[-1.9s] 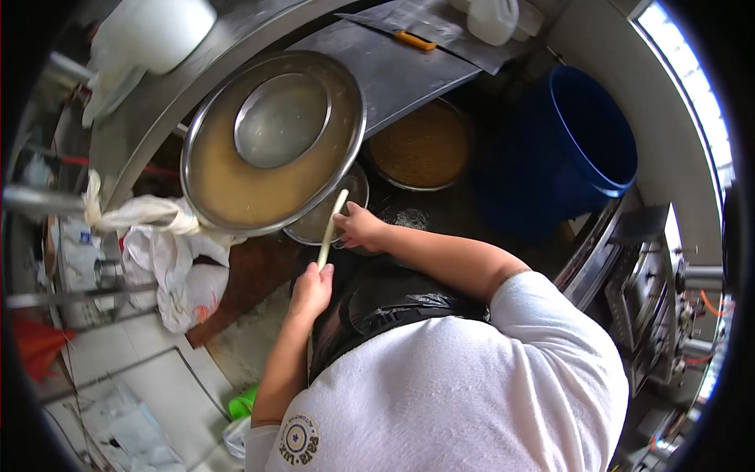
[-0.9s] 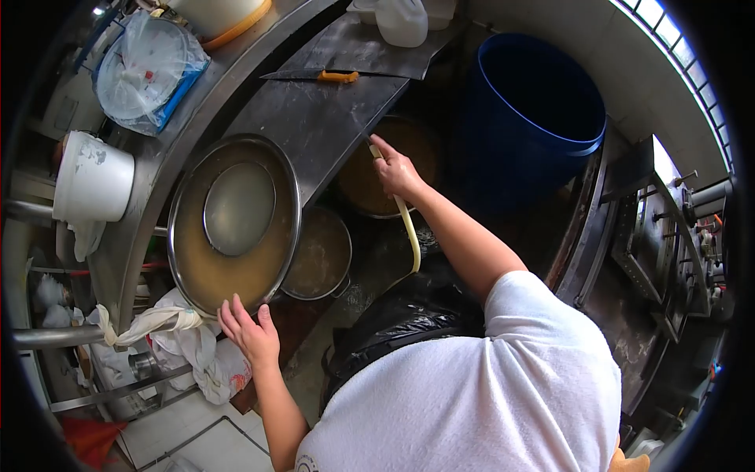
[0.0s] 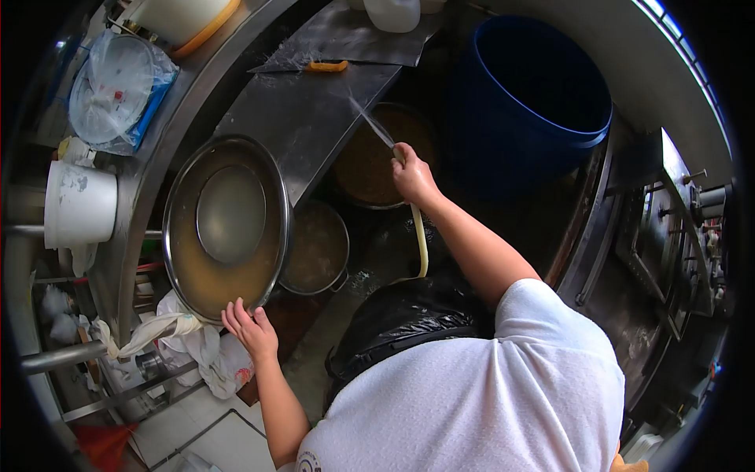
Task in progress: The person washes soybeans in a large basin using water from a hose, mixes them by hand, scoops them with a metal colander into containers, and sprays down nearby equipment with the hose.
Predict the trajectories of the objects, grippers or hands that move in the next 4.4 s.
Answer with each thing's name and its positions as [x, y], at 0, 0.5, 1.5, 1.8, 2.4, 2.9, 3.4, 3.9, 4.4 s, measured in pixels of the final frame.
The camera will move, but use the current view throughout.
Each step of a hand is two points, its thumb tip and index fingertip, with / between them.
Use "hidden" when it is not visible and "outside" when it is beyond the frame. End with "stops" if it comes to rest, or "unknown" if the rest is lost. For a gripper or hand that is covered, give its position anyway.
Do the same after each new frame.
pale yellow water hose: [420, 234] [424, 241] [427, 363] [427, 374] [501, 377] [538, 388] [558, 403] [518, 435] [495, 455]
left hand: [259, 307]/[238, 300] [260, 307]/[238, 301] [261, 320]/[239, 311] [261, 321]/[240, 315] [262, 317]/[242, 310] [262, 313]/[242, 305] stops
right hand: [392, 160]/[394, 147] [371, 178]/[369, 164] [408, 287]/[415, 259] [429, 305]/[438, 281] [583, 358]/[586, 352] [614, 371]/[615, 367] [621, 394]/[621, 390] [589, 439]/[591, 435] [572, 458]/[575, 453]

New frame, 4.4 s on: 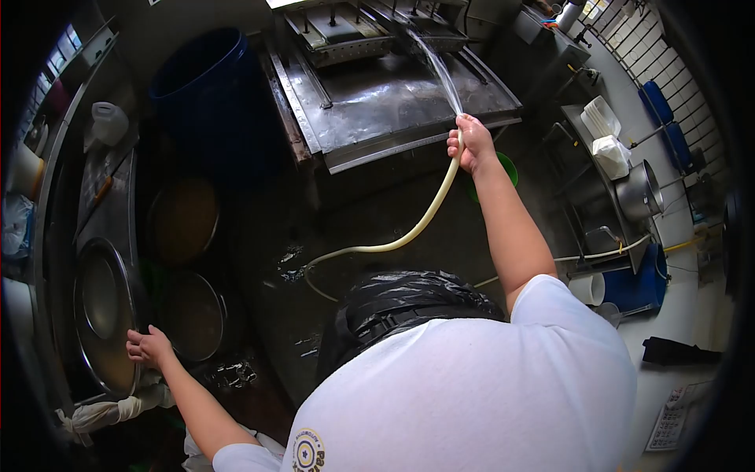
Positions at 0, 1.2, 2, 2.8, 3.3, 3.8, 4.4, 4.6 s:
pale yellow water hose: [425, 221] [443, 225] [443, 230] [442, 273] [435, 278] [461, 272] [494, 278] [513, 237]
left hand: [148, 329]/[128, 331] [154, 334]/[131, 334] [152, 333]/[129, 333] [152, 330]/[130, 332] [151, 330]/[130, 332] [165, 324]/[131, 332] [358, 301]/[350, 302] [369, 275]/[361, 278]
right hand: [457, 118]/[457, 116] [434, 127]/[432, 129] [503, 173]/[502, 173] [463, 230]/[465, 232] [497, 247]/[497, 242] [522, 261]/[521, 256] [521, 223]/[519, 222] [536, 177]/[532, 177]

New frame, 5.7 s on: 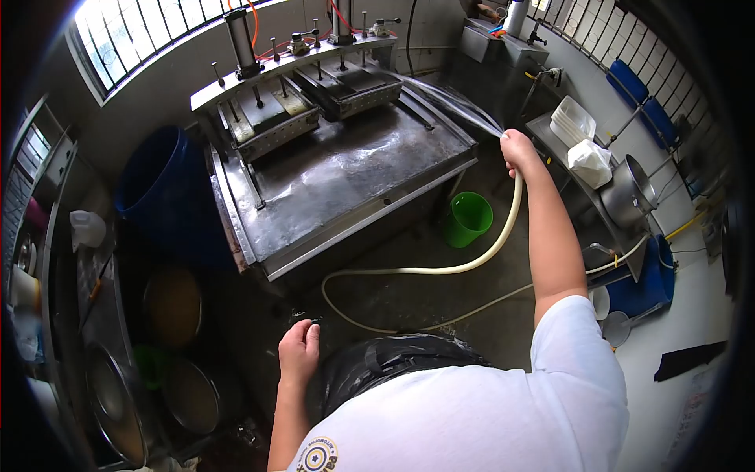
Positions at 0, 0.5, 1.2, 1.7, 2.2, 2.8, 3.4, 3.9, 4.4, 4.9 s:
pale yellow water hose: [493, 249] [478, 243] [498, 244] [494, 243] [498, 251] [496, 250] [496, 247] [503, 242] [483, 269] [434, 285]
left hand: [315, 327]/[311, 324] [330, 320]/[325, 317] [396, 307]/[387, 303] [411, 310]/[401, 306] stops
right hand: [504, 137]/[501, 143] [481, 129]/[477, 135] [505, 145]/[500, 146] [503, 145]/[500, 145] [490, 153]/[484, 151] [503, 158]/[500, 153] [497, 155]/[492, 153] [501, 153]/[496, 157] [468, 182]/[464, 181] [430, 208]/[426, 210]

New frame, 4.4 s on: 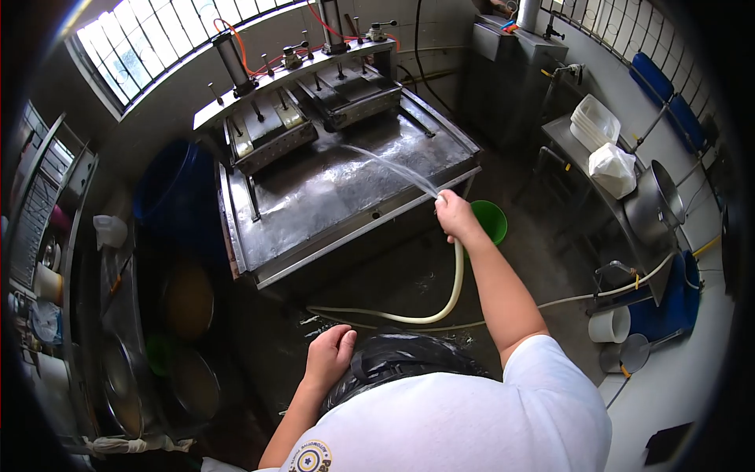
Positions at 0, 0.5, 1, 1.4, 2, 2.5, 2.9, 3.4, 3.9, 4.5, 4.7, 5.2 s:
pale yellow water hose: [454, 296] [400, 309] [394, 312] [398, 315] [410, 313] [439, 280] [417, 277] [397, 250] [339, 276] [204, 350] [190, 339] [170, 319]
left hand: [355, 334]/[352, 331] [356, 335]/[351, 329] [350, 336]/[346, 333] [352, 338]/[348, 334] [364, 335]/[360, 333] [368, 344]/[363, 341] [337, 349]/[334, 345] [274, 361]/[274, 356] [238, 375]/[239, 370] [213, 371]/[230, 376] [200, 360]/[212, 364] [172, 341]/[182, 350]
right hand: [441, 200]/[440, 198] [400, 227]/[399, 229] [398, 230]/[397, 232] [400, 232]/[399, 232] [410, 232]/[409, 231] [408, 184]/[407, 182] [377, 187]/[377, 184] [353, 142]/[359, 142] [277, 170]/[286, 170] [179, 312]/[181, 315] [168, 304]/[172, 307] [177, 271]/[178, 273]

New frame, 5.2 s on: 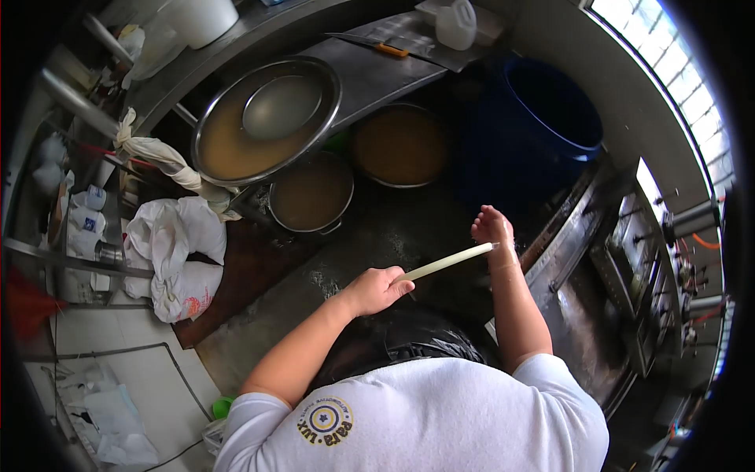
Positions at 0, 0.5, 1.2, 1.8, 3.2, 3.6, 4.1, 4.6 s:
pale yellow water hose: [442, 263] [246, 169] [209, 210] [222, 257] [265, 328] [291, 305] [307, 301] [313, 298]
small round metal colander bowl: [282, 106] [282, 106] [274, 108] [259, 78] [329, 183] [310, 164] [322, 171] hidden
left hand: [413, 283]/[399, 286] [240, 206]/[250, 212] [215, 238]/[221, 243] [233, 281]/[238, 289] [267, 341]/[270, 350] [289, 319]/[294, 326] [307, 315]/[310, 323] [313, 311]/[314, 318]
right hand: [487, 204]/[484, 207] [304, 105]/[315, 105] [297, 105]/[297, 102] [292, 76]/[278, 52] [349, 179]/[351, 162] [323, 175]/[313, 162] [335, 186]/[330, 172] [349, 191]/[351, 195]

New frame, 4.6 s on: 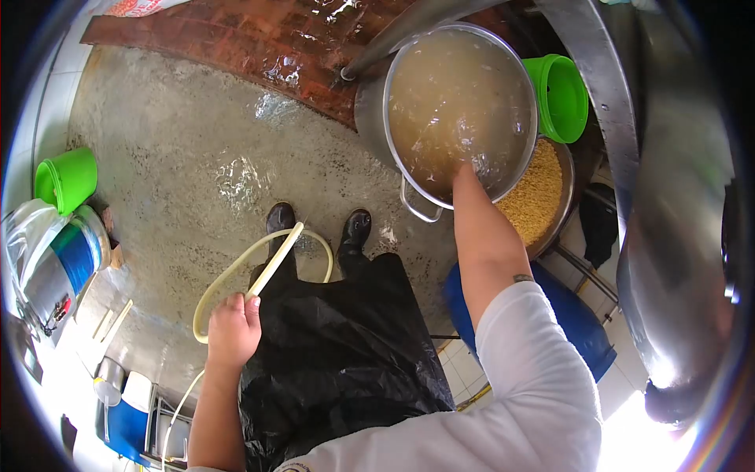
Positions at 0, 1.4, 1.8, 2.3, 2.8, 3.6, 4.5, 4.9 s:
pale yellow water hose: [272, 265] [267, 292] [251, 315] [306, 375] [304, 397] [252, 413] [263, 397] [261, 386]
small round metal colander bowl: hidden [467, 123] [495, 187] [567, 362] [687, 374] hidden [637, 348] [577, 308]
left hand: [254, 301]/[243, 307] [246, 334]/[236, 340] [235, 360]/[225, 367] [266, 414]/[239, 401] [264, 433]/[244, 406] [225, 450]/[216, 430] [241, 435]/[219, 414] [235, 423]/[217, 412]
right hand: [460, 152]/[451, 152] [483, 163]/[470, 150] [518, 226]/[507, 207] [555, 396]/[557, 380] [662, 407]/[669, 387] unknown

